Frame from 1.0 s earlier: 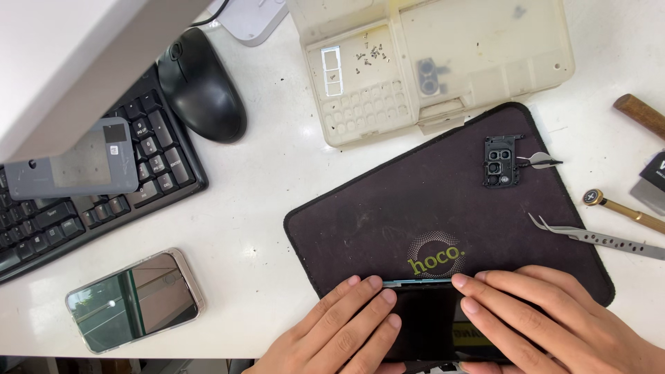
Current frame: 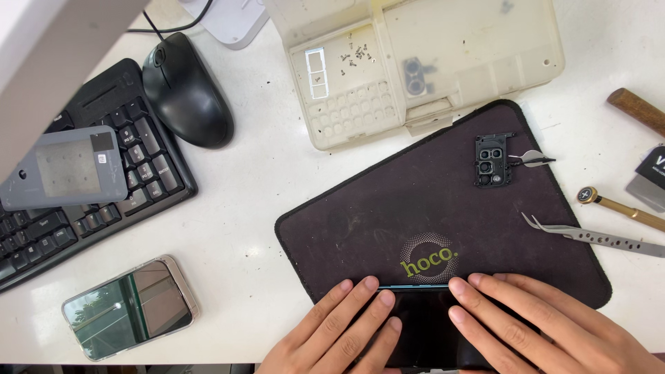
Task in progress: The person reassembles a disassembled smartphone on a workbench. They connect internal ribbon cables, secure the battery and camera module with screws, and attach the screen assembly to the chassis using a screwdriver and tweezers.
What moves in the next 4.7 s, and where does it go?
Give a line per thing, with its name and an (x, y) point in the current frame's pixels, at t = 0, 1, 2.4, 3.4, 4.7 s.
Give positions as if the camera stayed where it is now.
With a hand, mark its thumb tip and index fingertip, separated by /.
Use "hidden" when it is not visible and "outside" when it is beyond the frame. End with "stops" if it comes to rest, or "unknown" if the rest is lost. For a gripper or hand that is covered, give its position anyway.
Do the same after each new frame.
black phone screen assembly: (428, 328) (421, 322) (445, 325) (448, 286) (457, 291)
light blue phone chassis frame: (418, 287) (418, 283) (445, 286) (449, 249) (468, 254)
left hand: (400, 363)/(387, 317) (415, 368)/(394, 313) (415, 371)/(389, 300) (398, 344)/(401, 260) (416, 341)/(438, 260)
right hand: (485, 354)/(458, 309) (458, 361)/(469, 277) (529, 343)/(540, 272) (501, 327)/(487, 235) (511, 315)/(479, 276)

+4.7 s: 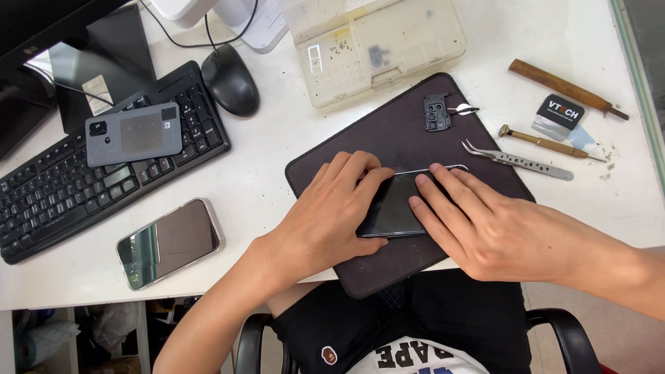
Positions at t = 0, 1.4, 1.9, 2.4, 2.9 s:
black phone screen assembly: (405, 204) (359, 129) (355, 134) stops
light blue phone chassis frame: (409, 172) (395, 201) (398, 214) stops
left hand: (378, 247)/(387, 173) (346, 180)/(331, 117) (340, 180)/(327, 118) (352, 199)/(362, 183) (357, 199)/(355, 188)
right hand: (450, 225)/(421, 191) (419, 254)/(400, 171) (424, 257)/(404, 189) (426, 255)/(409, 187) (421, 265)/(402, 190)

